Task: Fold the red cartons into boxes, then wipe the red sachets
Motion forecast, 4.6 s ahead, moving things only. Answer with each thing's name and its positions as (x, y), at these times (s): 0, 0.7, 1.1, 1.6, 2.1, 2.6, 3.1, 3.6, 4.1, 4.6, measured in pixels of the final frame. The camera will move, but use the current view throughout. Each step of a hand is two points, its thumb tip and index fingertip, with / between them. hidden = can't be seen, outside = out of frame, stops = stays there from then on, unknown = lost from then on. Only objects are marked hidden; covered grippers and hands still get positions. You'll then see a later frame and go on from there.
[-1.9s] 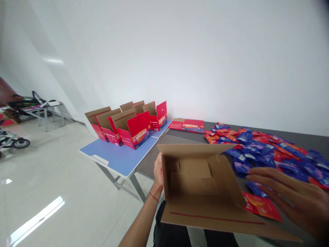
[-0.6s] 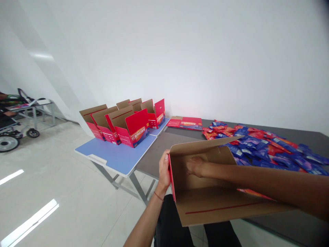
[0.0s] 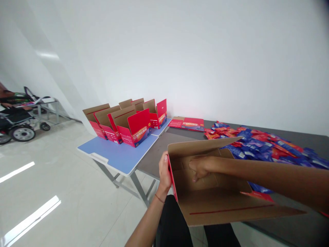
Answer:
red cardboard box: (207, 181) (209, 180) (208, 171) (183, 153) (159, 140) (136, 150) (109, 156) (114, 148) (120, 139) (123, 139)
left hand: (166, 156)/(174, 154) (170, 155)/(177, 157) (168, 154)/(175, 155) (155, 148)/(159, 145) (164, 162)/(141, 144) (134, 171)/(115, 161) (113, 176)/(87, 174) (119, 164)/(96, 161) (125, 154)/(107, 148) (126, 154)/(111, 147)
right hand: (197, 185)/(201, 176) (191, 179)/(193, 175) (194, 180)/(203, 178) (204, 158)/(197, 159) (161, 128)/(159, 131) (138, 141)/(132, 143) (112, 144)/(100, 138) (174, 158)/(173, 152) stops

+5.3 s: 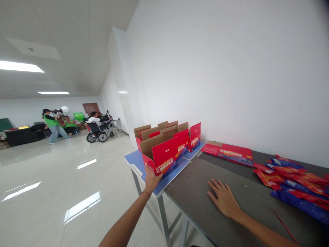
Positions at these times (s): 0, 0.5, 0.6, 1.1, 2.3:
right hand: (208, 192)/(208, 183) (208, 192)/(208, 183) (208, 192)/(208, 183) (206, 191)/(207, 182) (222, 158)/(223, 155)

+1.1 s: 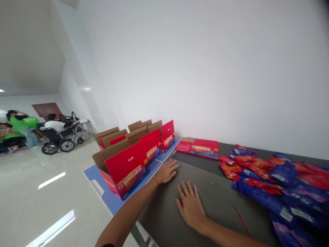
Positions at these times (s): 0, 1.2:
right hand: (176, 198)/(178, 186) (194, 155)/(195, 152)

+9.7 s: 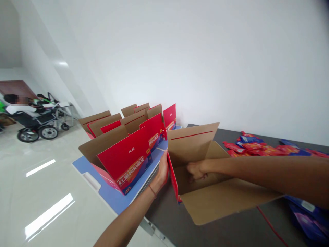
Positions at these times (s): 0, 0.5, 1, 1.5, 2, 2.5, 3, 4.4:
red cardboard box: (119, 159) (119, 159) (119, 159) (119, 159) (119, 159) (122, 160) (125, 155) (128, 149)
red cardboard box: (208, 175) (202, 170) (198, 171) (172, 145) (168, 138) (168, 134) hidden (176, 141)
right hand: (191, 187)/(198, 181) (193, 176)/(201, 172) (219, 167)/(208, 171) (186, 143)/(192, 122) (168, 147)/(173, 142) (167, 143)/(175, 135) unknown

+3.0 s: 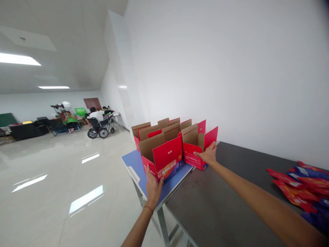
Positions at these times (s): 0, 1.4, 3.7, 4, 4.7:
red cardboard box: hidden (207, 154) (201, 142) stops
red sachet: hidden hidden outside outside (242, 234)
left hand: (161, 176)/(148, 166) (183, 200)/(182, 186) outside outside outside

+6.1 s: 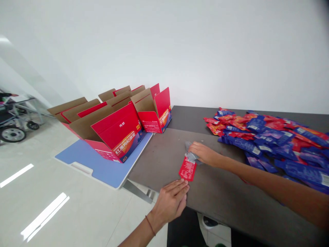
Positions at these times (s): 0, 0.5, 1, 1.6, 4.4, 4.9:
red sachet: (188, 169) (189, 170) (183, 171) (180, 183) (187, 138) (190, 137)
grey cloth: (192, 153) (196, 150) (196, 148) (179, 170) hidden (291, 222)
left hand: (185, 197)/(193, 189) (185, 189)/(189, 186) (178, 182)/(180, 181) (181, 192)/(184, 190) (179, 142)/(187, 143) (232, 159)/(237, 160)
right hand: (191, 157)/(188, 157) (198, 149)/(195, 145) (200, 148)/(197, 143) (182, 173)/(175, 170) unknown

